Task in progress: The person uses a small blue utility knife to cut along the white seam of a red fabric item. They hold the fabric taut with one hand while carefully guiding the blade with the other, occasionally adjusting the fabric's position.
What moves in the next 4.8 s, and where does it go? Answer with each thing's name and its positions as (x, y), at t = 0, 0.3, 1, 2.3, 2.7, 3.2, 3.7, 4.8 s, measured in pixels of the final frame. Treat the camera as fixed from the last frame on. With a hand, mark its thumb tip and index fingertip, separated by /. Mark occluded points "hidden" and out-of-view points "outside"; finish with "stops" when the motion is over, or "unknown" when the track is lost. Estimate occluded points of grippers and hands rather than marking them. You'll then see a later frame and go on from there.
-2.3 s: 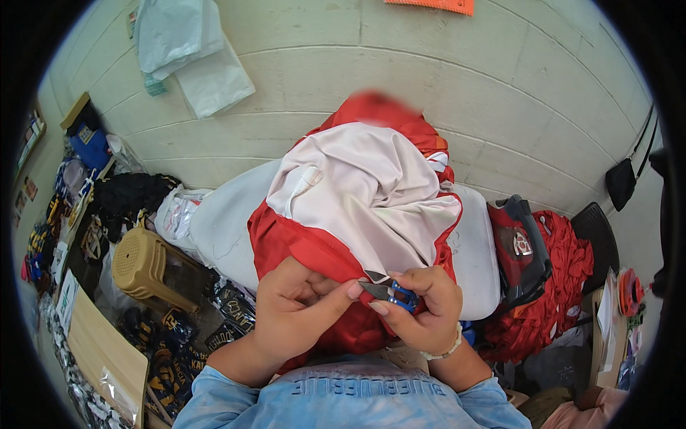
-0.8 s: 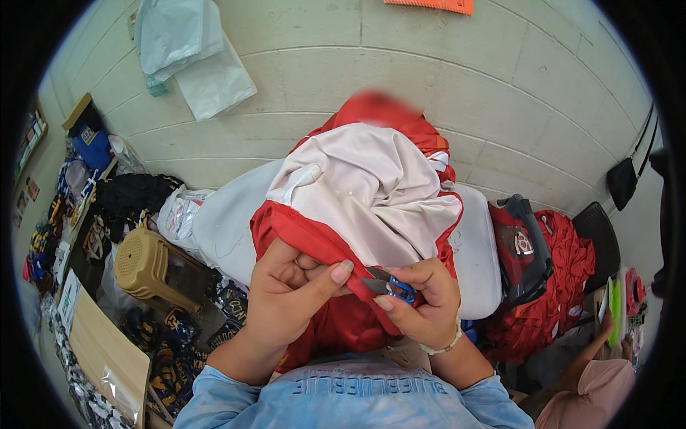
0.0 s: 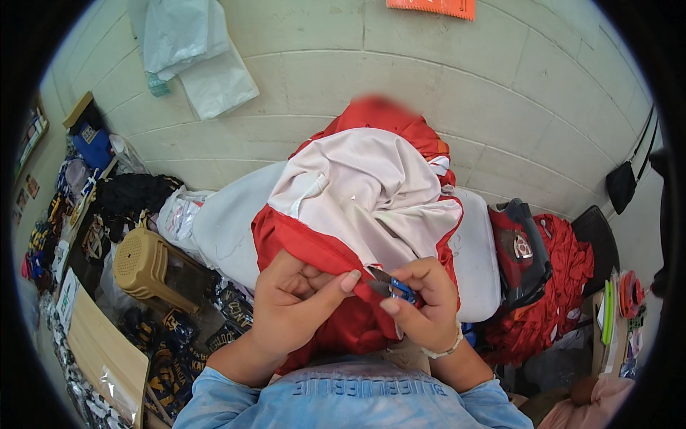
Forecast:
left hand: (348, 279)/(342, 252) (335, 271)/(330, 244) (353, 280)/(352, 254) (342, 269)/(341, 248) (345, 273)/(346, 251) (349, 275)/(348, 255) (350, 278)/(349, 261) (351, 278)/(352, 259)

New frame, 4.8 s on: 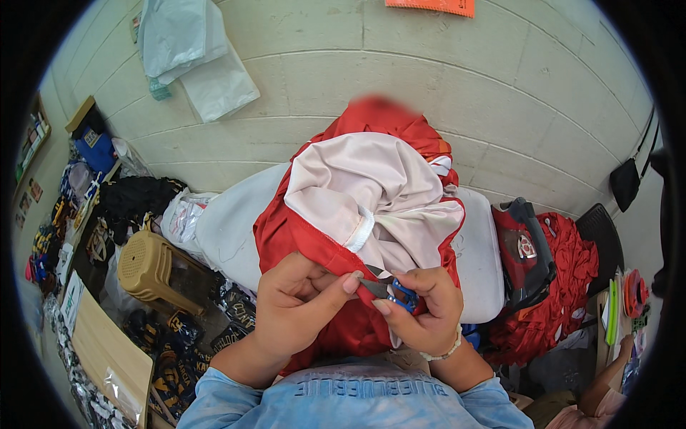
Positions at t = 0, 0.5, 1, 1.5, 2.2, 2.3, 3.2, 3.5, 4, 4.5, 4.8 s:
small blue thread snips: (393, 291) (470, 248) (473, 250) (484, 274) (470, 210) (482, 219) (520, 268) (528, 262) (540, 285) (479, 261) (362, 293)
red jersey with white lining: (360, 236) (360, 237) (359, 238) (352, 241) (360, 238) (360, 239) (354, 254) (348, 248) (363, 272) (348, 281) (333, 275)
left hand: (350, 282)/(350, 263) (345, 276)/(340, 253) (330, 271)/(322, 232) (221, 252)/(214, 232) (282, 218)/(285, 205) (285, 229)/(285, 215) (207, 230)/(209, 230) (202, 225)/(202, 224) (214, 329)/(215, 306) (297, 335)/(312, 322) (328, 357)/(356, 352)
right hand: (375, 310)/(398, 279) (481, 257)/(464, 235) (460, 250)/(448, 233) (467, 268)/(462, 257) (451, 212)/(455, 214) (461, 221)/(467, 220) (506, 258)/(507, 257) (511, 251)/(514, 250) (526, 275)/(530, 273) (449, 264)/(441, 252) (357, 292)/(353, 267)

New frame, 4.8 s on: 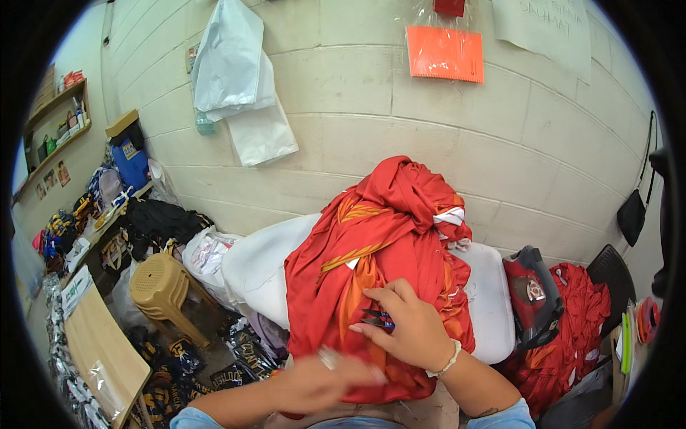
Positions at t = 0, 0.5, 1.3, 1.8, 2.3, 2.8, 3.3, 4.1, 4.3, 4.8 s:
small blue thread snips: (382, 320) (430, 352) (410, 393) (460, 393) (459, 364) (402, 322) (332, 276) (300, 254) (295, 262) (333, 291)
red jersey with white lining: (354, 311) (362, 307) (344, 317) (401, 132) (421, 191) stops
red jersey with white lining: hidden hidden hidden (360, 313) (360, 313) (353, 311) (316, 317) (343, 306) (347, 303) (337, 292)
left hand: (343, 379)/(372, 374) (341, 303)/(338, 284) (330, 409)/(326, 352) (464, 14)/outside (337, 220)/(342, 199) (278, 343)/(279, 336) (180, 218)/(183, 221) (256, 297)/(253, 289) (266, 304)/(282, 304) (227, 300)/(250, 298)
right hand: (377, 319)/(376, 295) (403, 344)/(411, 326) (383, 395)/(393, 348) (439, 394)/(454, 359) (444, 360)/(437, 353) (386, 320)/(387, 309) (304, 276)/(308, 263) (271, 258)/(277, 252) (270, 265)/(276, 261) (316, 284)/(314, 286)

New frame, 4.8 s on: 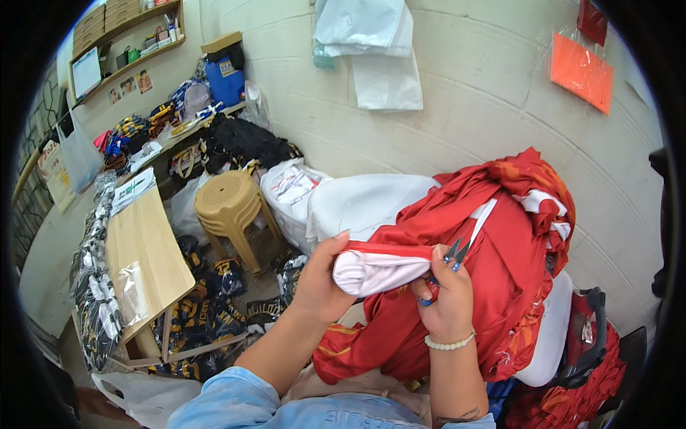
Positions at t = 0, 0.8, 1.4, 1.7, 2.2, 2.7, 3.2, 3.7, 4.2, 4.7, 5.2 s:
small blue thread snips: (453, 261) (452, 282) (452, 294) (467, 291) (470, 293) (446, 305) (441, 283) stops
left hand: (338, 236)/(367, 241) (358, 239)/(385, 233) (393, 251)/(409, 236) (401, 253)/(405, 232) (423, 275)/(426, 259) (411, 257)/(408, 228) (413, 264)/(412, 236) (415, 264)/(417, 237) stops
right hand: (439, 248)/(435, 249) (441, 280)/(434, 268) (425, 285)/(426, 277) (445, 287)/(466, 265) (449, 279)/(454, 274) (429, 318)/(447, 288) (426, 294)/(448, 278) stops

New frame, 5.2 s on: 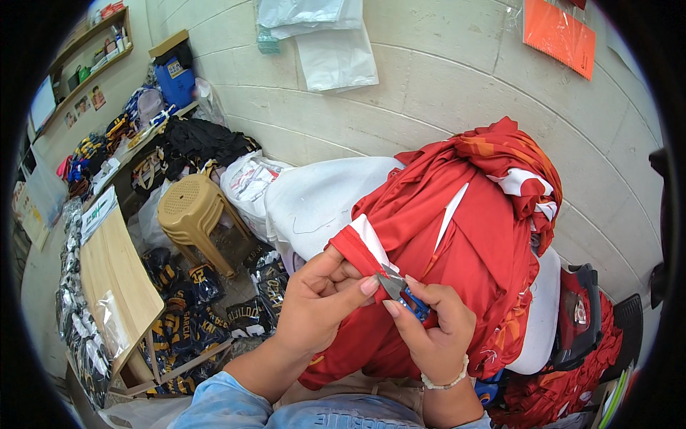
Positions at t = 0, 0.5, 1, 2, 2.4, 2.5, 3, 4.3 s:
small blue thread snips: (405, 295) (469, 281) (404, 312) (404, 307) (406, 306) (405, 306) (406, 306) (413, 313)
left hand: (370, 284)/(372, 243) (369, 283)/(371, 246) (365, 279)/(366, 235) (374, 296)/(376, 262) (374, 299)/(375, 279) (375, 301)/(375, 280) (373, 297)/(372, 261) (363, 280)/(364, 232)
right hand: (388, 307)/(412, 291) (449, 288)/(467, 272) (388, 320)/(418, 302) (388, 313)/(419, 293) (392, 312)/(421, 293) (392, 312)/(420, 294) (392, 313)/(423, 290) (398, 321)/(424, 299)

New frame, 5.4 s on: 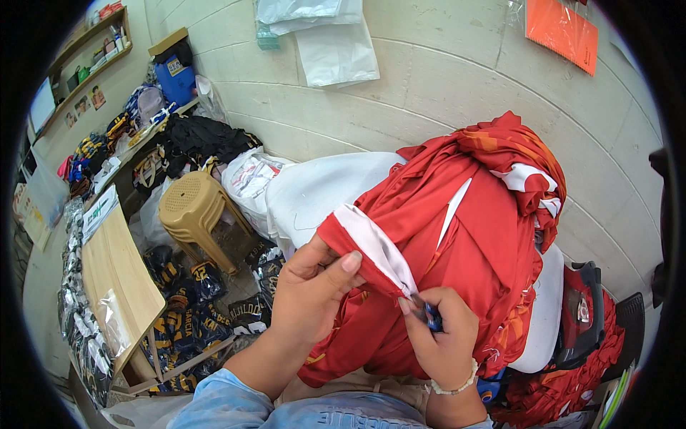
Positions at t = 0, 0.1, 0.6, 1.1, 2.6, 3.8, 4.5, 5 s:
small blue thread snips: (426, 311) (424, 301) (411, 306) (409, 303) (413, 311) (416, 314) (415, 311) (414, 303)
left hand: (352, 260)/(352, 221) (358, 269)/(356, 226) (372, 290)/(367, 230) (374, 293)/(369, 232) (375, 295)/(380, 250) (376, 287)/(368, 231) (372, 288)/(365, 231) (376, 293)/(372, 237)
right hand: (402, 310)/(420, 295) (401, 313)/(427, 287) (389, 318)/(418, 295) (386, 323)/(415, 296) (395, 320)/(420, 302) (396, 320)/(413, 310) (397, 322)/(425, 300) (396, 313)/(423, 296)

